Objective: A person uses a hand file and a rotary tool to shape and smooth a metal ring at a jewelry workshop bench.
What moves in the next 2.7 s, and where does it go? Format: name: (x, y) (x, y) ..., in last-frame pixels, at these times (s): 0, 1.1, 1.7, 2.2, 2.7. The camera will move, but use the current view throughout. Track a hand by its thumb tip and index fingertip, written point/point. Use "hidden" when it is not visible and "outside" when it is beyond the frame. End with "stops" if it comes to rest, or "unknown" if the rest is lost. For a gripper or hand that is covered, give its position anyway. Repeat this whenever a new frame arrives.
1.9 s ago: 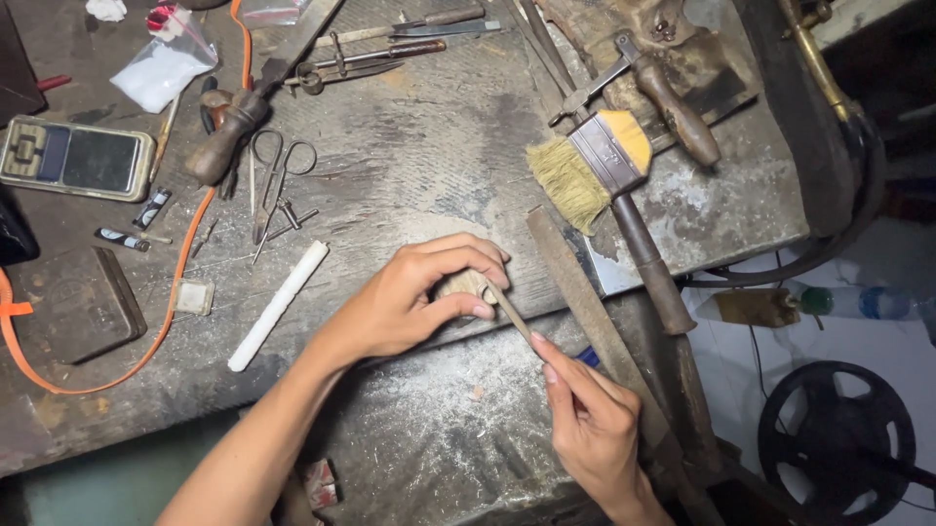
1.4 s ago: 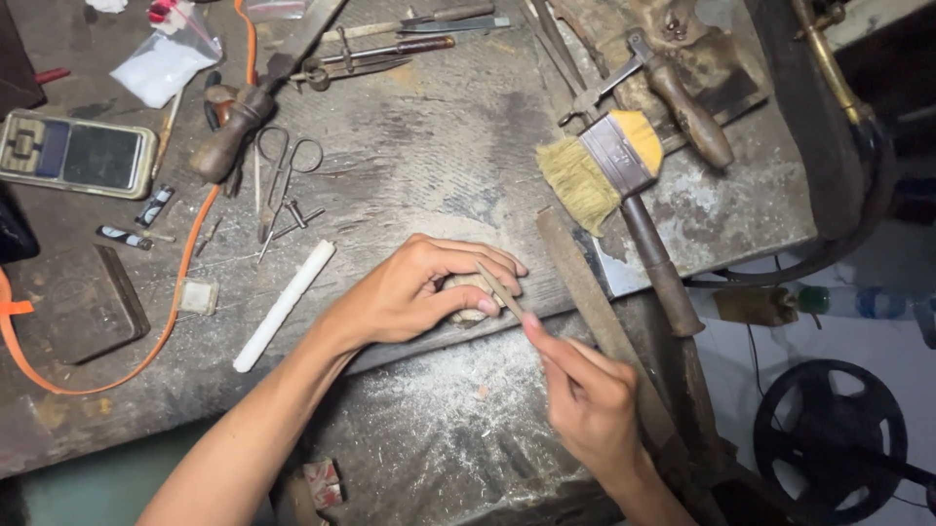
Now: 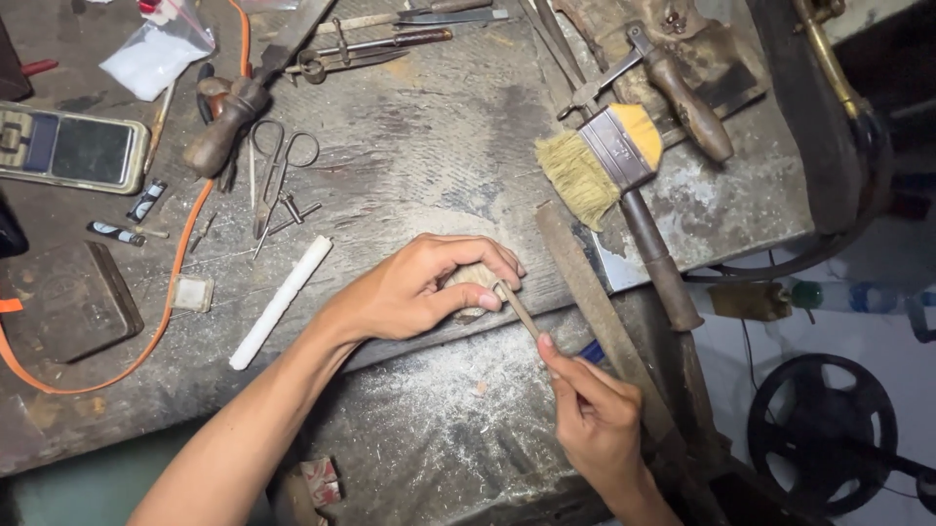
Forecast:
red-handled needle file: (526, 321) (500, 274) (529, 315) (505, 317) (501, 299)
left hand: (499, 299)/(512, 288) (501, 303)/(521, 285) (504, 303)/(516, 287) (517, 302)/(490, 289) (503, 297)/(490, 282)
right hand: (551, 369)/(541, 340) (527, 322)/(515, 296) (551, 363)/(547, 336) (528, 371)/(524, 337) (522, 347)/(515, 316)

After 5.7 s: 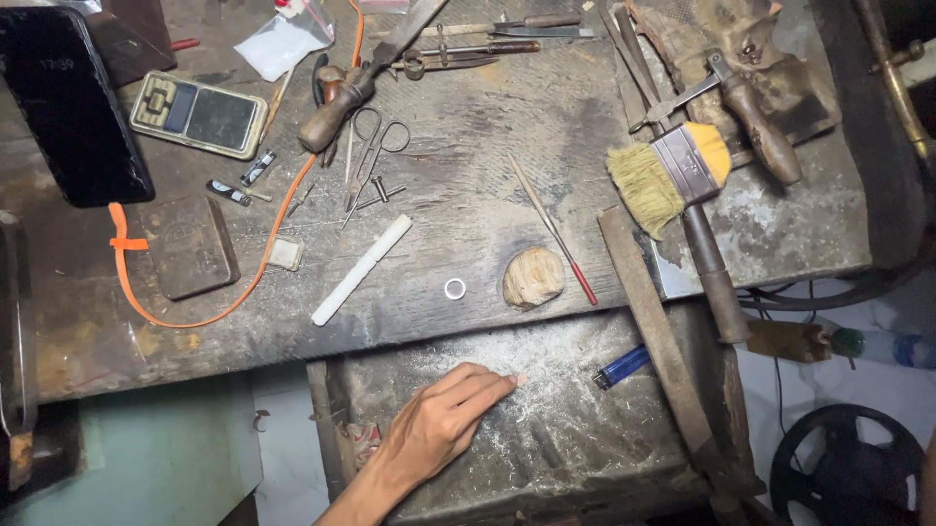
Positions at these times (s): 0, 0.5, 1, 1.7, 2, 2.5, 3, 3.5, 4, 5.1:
silver rotary tool handpiece: hidden (826, 333) (776, 330) (623, 321) (583, 314) (564, 339) (560, 345) (553, 315) (573, 316) (548, 304)
T-shaped chuck key: (379, 191) (379, 191) (379, 191) (379, 191) (379, 191) (379, 191) (379, 191) (415, 188) (558, 330) (521, 327)
thin rotary bit with small head: hidden hidden hidden (535, 343) (507, 333) (505, 332) (503, 331) (501, 330) (504, 333) (490, 322)
left hand: (487, 399)/(511, 385) (501, 416)/(514, 392) (515, 428)/(525, 402) (552, 356)/(550, 330) (517, 342)/(517, 325) (511, 374)/(504, 374) (517, 389)/(508, 384) (521, 348)/(490, 323) (516, 340)/(513, 328) (500, 330)/(499, 318)

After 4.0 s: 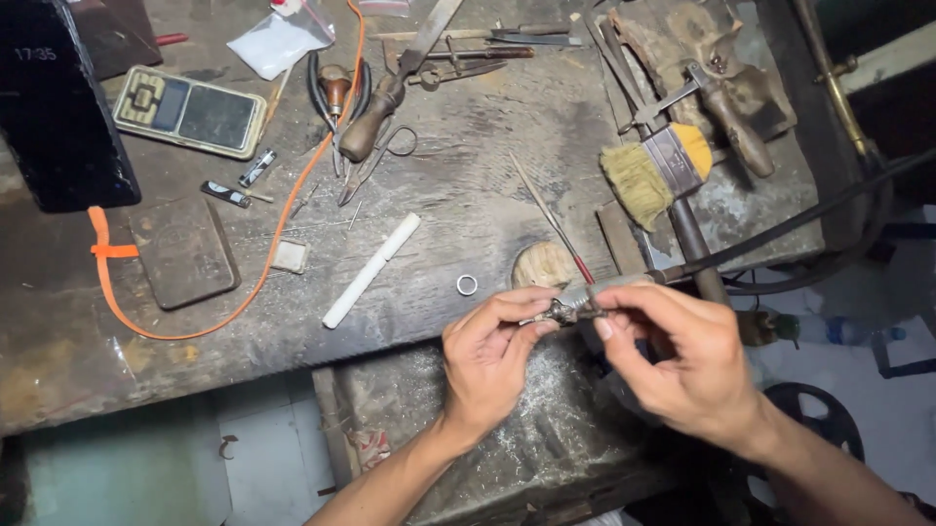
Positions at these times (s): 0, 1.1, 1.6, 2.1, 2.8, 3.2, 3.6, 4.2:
silver rotary tool handpiece: (607, 295) (584, 285) (583, 292) (602, 280) (640, 287) (640, 287) (639, 286) (604, 282)
T-shaped chuck key: (588, 311) (556, 310) (570, 293) (583, 281) (618, 274) (617, 272) (616, 270) (576, 262)
thin rotary bit with small head: (534, 319) (517, 310) (496, 314) (327, 225) stops
left hand: (548, 324)/(547, 312) (530, 316)/(529, 304) (508, 315)/(505, 315) (346, 246)/(322, 228) (306, 275)/(308, 235) (258, 249)/(269, 189) (217, 255)/(270, 207) (463, 282)/(465, 261)
right hand: (601, 322)/(598, 297) (566, 333)/(543, 298) (578, 321)/(543, 309) (597, 310)/(565, 294) (630, 294)/(603, 278) (628, 292)/(600, 279) (619, 293)/(599, 277) (570, 299)/(576, 244)

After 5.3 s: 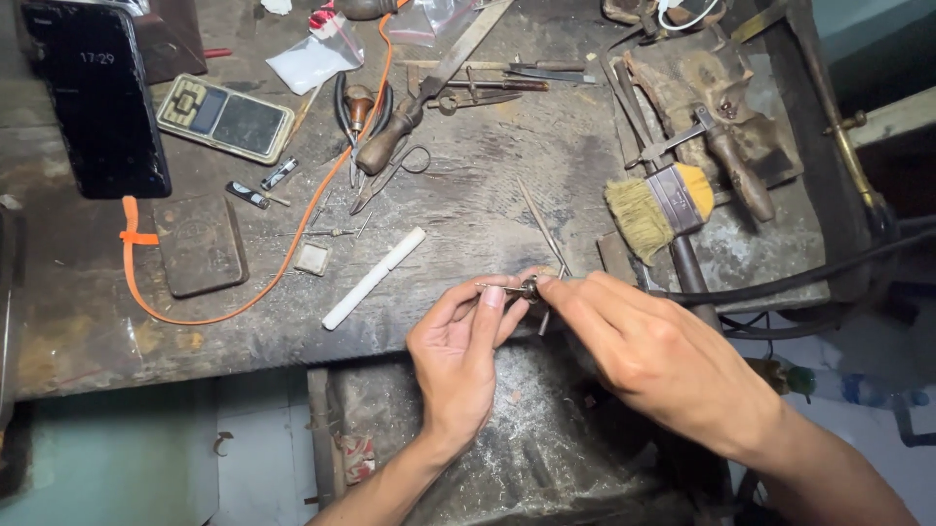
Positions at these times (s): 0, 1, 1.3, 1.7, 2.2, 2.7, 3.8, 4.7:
silver rotary tool handpiece: (563, 289) (557, 286) (557, 284) (563, 283) (558, 285) (571, 295) (589, 288) (571, 294)
T-shaped chuck key: (548, 307) (547, 308) (553, 290) (560, 268) hidden hidden hidden hidden
fine rotary burr: (500, 288) (509, 290) (509, 287) (512, 286) (518, 292) (524, 299) hidden (518, 302)
left hand: (498, 293)/(508, 286) (511, 299)/(519, 286) (519, 299)/(524, 278) (514, 298)/(510, 293) (520, 302)/(518, 291) (539, 314)/(521, 281) (533, 307)/(531, 284) (541, 317)/(530, 299)
right hand: (582, 316)/(546, 281) (572, 320)/(544, 277) (563, 307)/(544, 284) (600, 313)/(556, 275) (583, 309)/(541, 277) (597, 316)/(558, 281) (597, 311)/(554, 283) (601, 324)/(556, 293)

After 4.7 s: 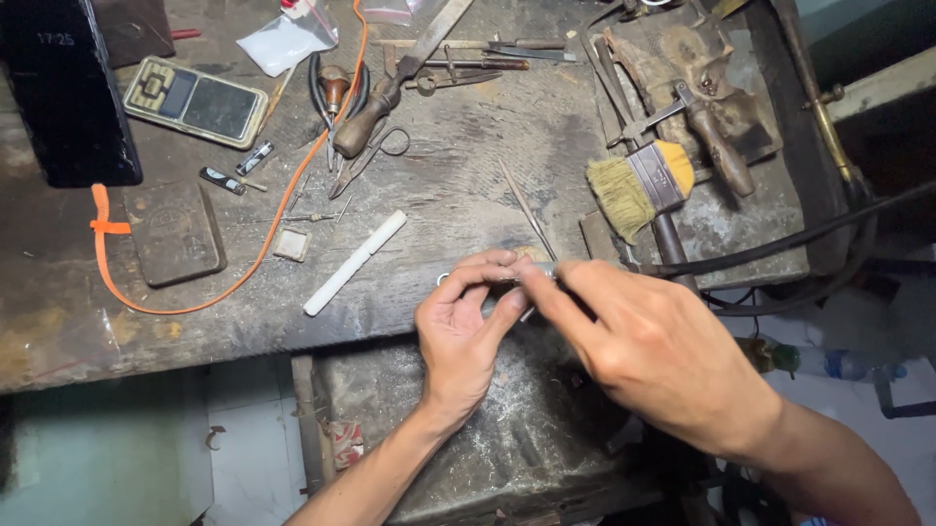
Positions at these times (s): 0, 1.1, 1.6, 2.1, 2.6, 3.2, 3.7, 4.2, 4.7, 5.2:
silver rotary tool handpiece: (553, 272) (559, 284) (559, 281) (577, 279) (577, 280) (584, 306) (704, 335) (732, 296) (725, 297) (707, 281)
T-shaped chuck key: hidden (533, 291) (534, 288) (528, 291) (544, 289) (450, 149) stops
fine rotary burr: (500, 282) hidden hidden hidden hidden hidden (623, 361) (655, 308) (653, 306) (636, 292)
left hand: (523, 296)/(512, 278) (521, 303)/(508, 296) (520, 301)/(510, 287) (516, 295)/(506, 289) (524, 297)/(509, 292) (525, 329)/(519, 321) (400, 397)/(374, 455) (420, 398)/(412, 368) (351, 353)/(353, 343) (356, 355)/(357, 345)
right hand: (582, 300)/(537, 270) (538, 304)/(561, 307) (573, 295)/(550, 281) (546, 301)/(551, 311) (548, 295)/(544, 290) (604, 328)/(576, 343) (705, 328)/(698, 312) (734, 292)/(740, 272) (730, 291)/(729, 273) (712, 277)/(713, 258)

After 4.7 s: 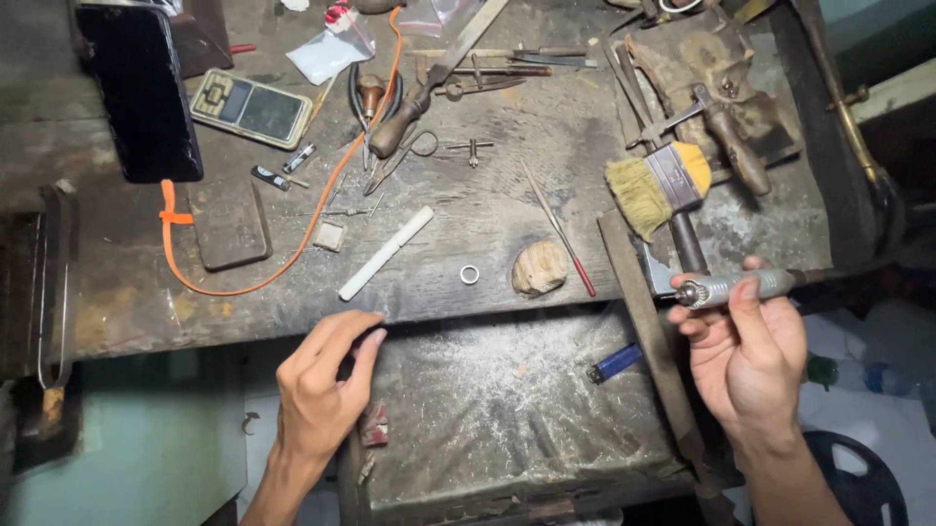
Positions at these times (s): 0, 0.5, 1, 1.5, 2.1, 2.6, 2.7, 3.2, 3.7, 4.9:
small silver ring: (469, 273) (469, 273) (469, 273) (469, 273) (515, 253) (554, 235) (554, 242) (545, 241) (548, 242) hidden
silver rotary tool handpiece: (736, 288) (719, 274) (705, 271) (709, 289) (647, 208) (658, 237) (659, 241) (647, 254) (644, 252) (536, 177)
fine rotary burr: (664, 297) (649, 285) (637, 281) (638, 300) (564, 226) (567, 242) (568, 244) (561, 246) (561, 243) (490, 165)
left hand: (378, 330)/(379, 321) (382, 333)/(383, 324) (395, 358)/(397, 348) (424, 360)/(423, 355) (475, 278)/(503, 249) (557, 235)/(564, 222) (553, 235)/(562, 225) (541, 234)/(557, 225) (545, 236)/(554, 232) (535, 235)/(544, 230)
right hand: (740, 282)/(740, 265) (722, 268)/(724, 250) (707, 265)/(709, 249) (710, 284)/(716, 266) (640, 207)/(665, 183) (645, 227)/(680, 206) (642, 231)/(682, 211) (630, 246)/(672, 236) (627, 245)/(668, 236) (564, 196)/(571, 150)

